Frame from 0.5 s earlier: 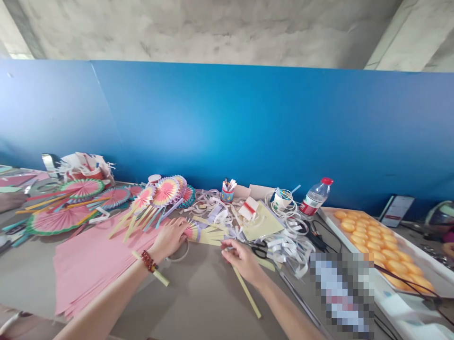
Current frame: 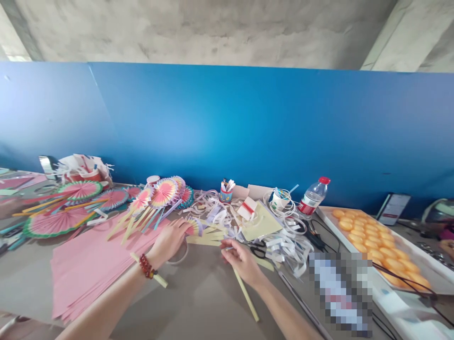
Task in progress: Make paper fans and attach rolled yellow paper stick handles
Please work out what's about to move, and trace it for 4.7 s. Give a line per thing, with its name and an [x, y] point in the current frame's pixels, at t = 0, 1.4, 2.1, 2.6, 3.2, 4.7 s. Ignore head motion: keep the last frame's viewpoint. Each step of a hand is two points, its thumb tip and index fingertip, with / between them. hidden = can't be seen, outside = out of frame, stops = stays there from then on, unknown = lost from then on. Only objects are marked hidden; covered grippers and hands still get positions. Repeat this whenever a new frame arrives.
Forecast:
pleated pink, yellow and purple paper fan: [184, 228] [226, 240] [225, 239] stops
left hand: [184, 232]/[193, 228] [203, 228]/[217, 234] [210, 237]/[214, 232] [204, 231]/[212, 230] [199, 226]/[213, 231] [197, 225]/[211, 234]
right hand: [224, 250]/[221, 244] [243, 245]/[245, 227] [243, 245]/[240, 242] [243, 244]/[241, 242] [245, 242]/[240, 241] [251, 243]/[240, 237]

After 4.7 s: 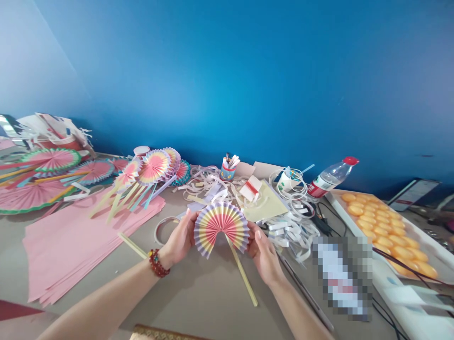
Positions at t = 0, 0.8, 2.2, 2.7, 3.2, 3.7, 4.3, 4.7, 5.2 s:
pleated pink, yellow and purple paper fan: [222, 227] [221, 232] [224, 245] [223, 240] [223, 238] stops
left hand: [193, 209]/[209, 218] [211, 235]/[209, 208] [221, 256]/[220, 221] [216, 248]/[219, 240] [215, 246]/[216, 245] [218, 247]/[220, 246] [214, 245]/[216, 247] [216, 246]/[219, 248] [219, 248]/[222, 250]
right hand: [256, 231]/[243, 222] [243, 237]/[242, 222] [235, 248]/[242, 220] [236, 244]/[244, 230] [238, 246]/[245, 231] [237, 243]/[243, 230] [237, 244]/[247, 237] [230, 248]/[226, 248] [230, 248]/[229, 251]

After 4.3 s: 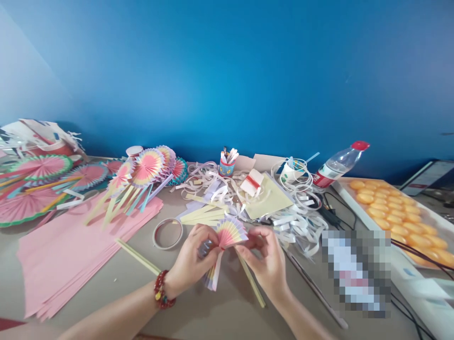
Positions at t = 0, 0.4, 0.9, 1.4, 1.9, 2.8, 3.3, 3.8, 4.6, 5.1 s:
left hand: [215, 246]/[217, 249] [217, 247]/[220, 250] [220, 249]/[224, 252] stops
right hand: [240, 245]/[250, 236] [232, 249]/[228, 249] [232, 248]/[231, 252] [234, 250]/[231, 253] [236, 250]/[232, 254] [234, 249]/[232, 255] [235, 249]/[231, 253] [235, 250]/[231, 254] [236, 250]/[232, 253] [238, 252]/[235, 258]

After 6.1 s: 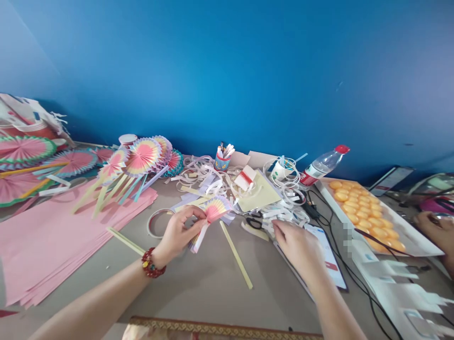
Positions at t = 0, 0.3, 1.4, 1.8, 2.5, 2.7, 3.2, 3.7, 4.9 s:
rolled yellow paper stick: [236, 254] [236, 254] [239, 229] [244, 235] [251, 240] [254, 237] [256, 230] [254, 226] [254, 226]
pleated pink, yellow and purple paper fan: [211, 214] [212, 214] [214, 217] [214, 217] [216, 221] [214, 222] [218, 227] stops
left hand: [205, 220]/[205, 221] [205, 220]/[206, 221] [208, 223]/[207, 224] [207, 223]/[207, 225] [210, 230]/[211, 233] [209, 228]/[210, 231] [210, 232]/[211, 234] [211, 234]/[212, 236] [213, 234]/[214, 237]
right hand: [275, 227]/[272, 227] [234, 242]/[239, 242] [235, 231]/[233, 231] [231, 240]/[231, 241] [228, 245]/[227, 243] [232, 240]/[229, 240] [234, 235]/[232, 233] stops

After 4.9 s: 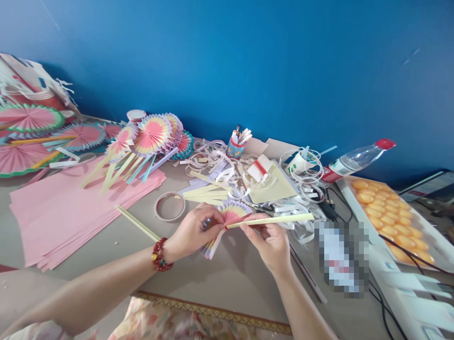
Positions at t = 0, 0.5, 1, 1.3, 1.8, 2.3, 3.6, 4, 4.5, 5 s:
rolled yellow paper stick: [269, 221] [268, 220] [267, 218] [263, 214] [258, 212] [257, 212] [271, 245] [273, 247] [269, 260] [265, 267]
pleated pink, yellow and purple paper fan: [228, 219] [229, 220] [230, 220] [231, 221] [232, 224] [236, 225] [236, 223] [236, 223] [231, 225] [228, 225]
left hand: [223, 224]/[223, 228] [222, 227]/[224, 229] [225, 227]/[225, 229] [225, 228]/[225, 230] [226, 231]/[227, 232] [231, 234]/[230, 237] [230, 235]/[230, 234] [230, 233]/[229, 235] [229, 236]/[233, 233] [229, 235]/[234, 238]
right hand: [244, 225]/[245, 224] [244, 224]/[246, 224] [243, 224]/[250, 220] [244, 223]/[255, 217] [246, 222]/[252, 212] [248, 221]/[244, 205] [245, 238]/[258, 214] [247, 239]/[256, 218] [246, 245]/[251, 219] [240, 244]/[241, 237]

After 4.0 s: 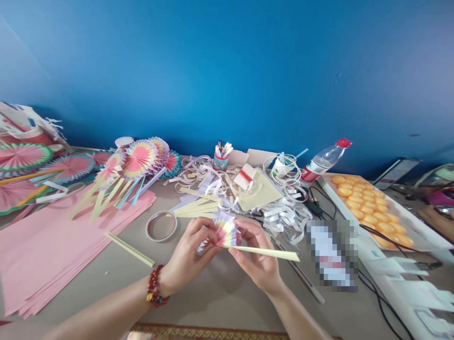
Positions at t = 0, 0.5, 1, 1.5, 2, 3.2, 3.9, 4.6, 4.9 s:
rolled yellow paper stick: [260, 251] [258, 265] [256, 273] [257, 265] [260, 257] [257, 249] [243, 259] stops
pleated pink, yellow and purple paper fan: [223, 232] [219, 235] [217, 236] [219, 236] [219, 234] [221, 233] [215, 235] [211, 239] [211, 239]
rolled yellow paper stick: [131, 248] [131, 248] [131, 248] [131, 248] [131, 248] [131, 248] [131, 248] [130, 256] [151, 262]
left hand: [219, 244]/[218, 245] [218, 247]/[222, 243] [218, 246]/[223, 248] [219, 247]/[225, 248] [217, 244]/[222, 244] [213, 241]/[218, 240] [209, 241]/[213, 236] [137, 264]/[148, 263] [148, 261]/[154, 262]
right hand: [235, 246]/[239, 224] [235, 253]/[233, 226] [230, 254]/[229, 246] [228, 252]/[235, 255] [231, 251]/[238, 249] [235, 251]/[233, 230] [257, 220]/[254, 216] [256, 228]/[250, 229] [259, 229]/[252, 232]

